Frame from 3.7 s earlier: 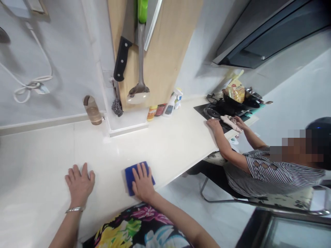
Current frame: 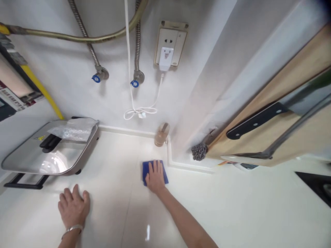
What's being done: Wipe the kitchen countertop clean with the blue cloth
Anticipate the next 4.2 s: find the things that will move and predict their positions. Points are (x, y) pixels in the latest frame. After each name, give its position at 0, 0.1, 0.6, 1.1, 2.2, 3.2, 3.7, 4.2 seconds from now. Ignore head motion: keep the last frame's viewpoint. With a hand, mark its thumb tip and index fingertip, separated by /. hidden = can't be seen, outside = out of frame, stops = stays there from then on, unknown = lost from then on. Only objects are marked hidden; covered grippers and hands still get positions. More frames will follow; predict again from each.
blue cloth: (155, 173) (154, 167) (157, 155) (150, 181) outside outside outside outside
right hand: (146, 175)/(150, 163) (146, 168)/(150, 157) (150, 156)/(154, 147) (143, 185)/(147, 172) outside/(144, 236) outside/(163, 242) outside/(221, 244) outside/(236, 233)

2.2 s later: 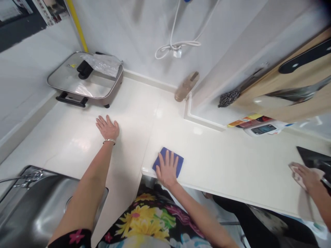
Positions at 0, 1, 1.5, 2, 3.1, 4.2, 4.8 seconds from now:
blue cloth: (168, 163) (183, 167) (224, 178) (237, 175) (250, 136) (237, 145) (240, 129)
left hand: (116, 122)/(107, 116) (116, 121)/(108, 115) (119, 124)/(113, 113) unknown
right hand: (156, 167)/(159, 153) (171, 174)/(172, 159) (212, 181)/(213, 168) (226, 178)/(226, 165) (239, 137)/(240, 128) (226, 144)/(234, 139) (230, 128)/(237, 124)

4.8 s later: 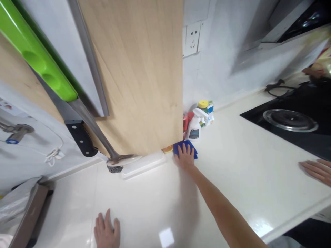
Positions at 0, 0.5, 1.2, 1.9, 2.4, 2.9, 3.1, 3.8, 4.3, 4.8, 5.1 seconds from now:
blue cloth: (185, 150) (185, 167) (164, 186) (164, 205) (167, 211) (166, 212) (156, 224) (137, 233) (137, 232) (137, 228) (136, 240)
left hand: (114, 221)/(108, 212) (114, 222)/(108, 213) (114, 223)/(108, 213) (113, 225)/(107, 215) (171, 209)/(170, 194) (178, 220)/(174, 201) (165, 231)/(165, 212) (135, 221)/(135, 210) (140, 217)/(140, 213) (137, 215)/(135, 211) (139, 226)/(138, 218)
right hand: (175, 156)/(179, 146) (177, 174)/(179, 162) (154, 196)/(156, 180) (157, 217)/(157, 200) (204, 228)/(200, 214) (205, 228)/(201, 214) (204, 228)/(201, 215) (206, 233)/(202, 218) (205, 232)/(201, 217) stops

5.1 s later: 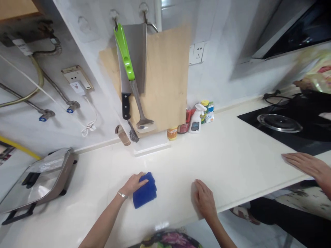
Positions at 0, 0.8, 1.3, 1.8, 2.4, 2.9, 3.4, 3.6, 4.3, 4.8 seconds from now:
blue cloth: (144, 190) (157, 174) (163, 162) (168, 156) (143, 175) (127, 180) (125, 158) (126, 155) (128, 173) (172, 186)
left hand: (147, 180)/(146, 179) (168, 184)/(166, 170) (174, 170)/(173, 159) (179, 163)/(178, 153) (151, 183)/(153, 173) (136, 178)/(131, 168) (132, 156)/(130, 150) (133, 153)/(131, 147) (136, 173)/(136, 164) (178, 199)/(185, 189)

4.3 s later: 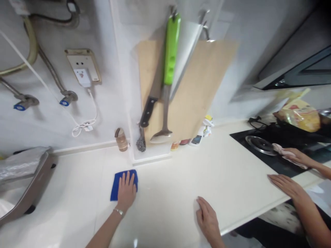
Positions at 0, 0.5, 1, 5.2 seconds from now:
blue cloth: (124, 185) (176, 203) (176, 207) (186, 151)
left hand: (134, 185)/(134, 174) (182, 220)/(191, 208) (123, 195)/(119, 185) (123, 195)/(114, 190)
right hand: (199, 210)/(197, 200) (200, 210)/(197, 200) (174, 207)/(168, 194) (182, 151)/(182, 145)

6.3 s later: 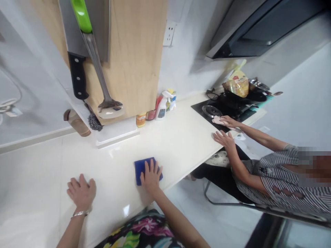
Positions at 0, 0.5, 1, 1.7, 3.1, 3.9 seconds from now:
blue cloth: (148, 171) (151, 169) (153, 148) (101, 166) (81, 184) (81, 151)
right hand: (141, 173)/(145, 162) (142, 171)/(147, 159) (144, 146)/(151, 141) (90, 173)/(96, 158) (150, 180)/(149, 173) unknown

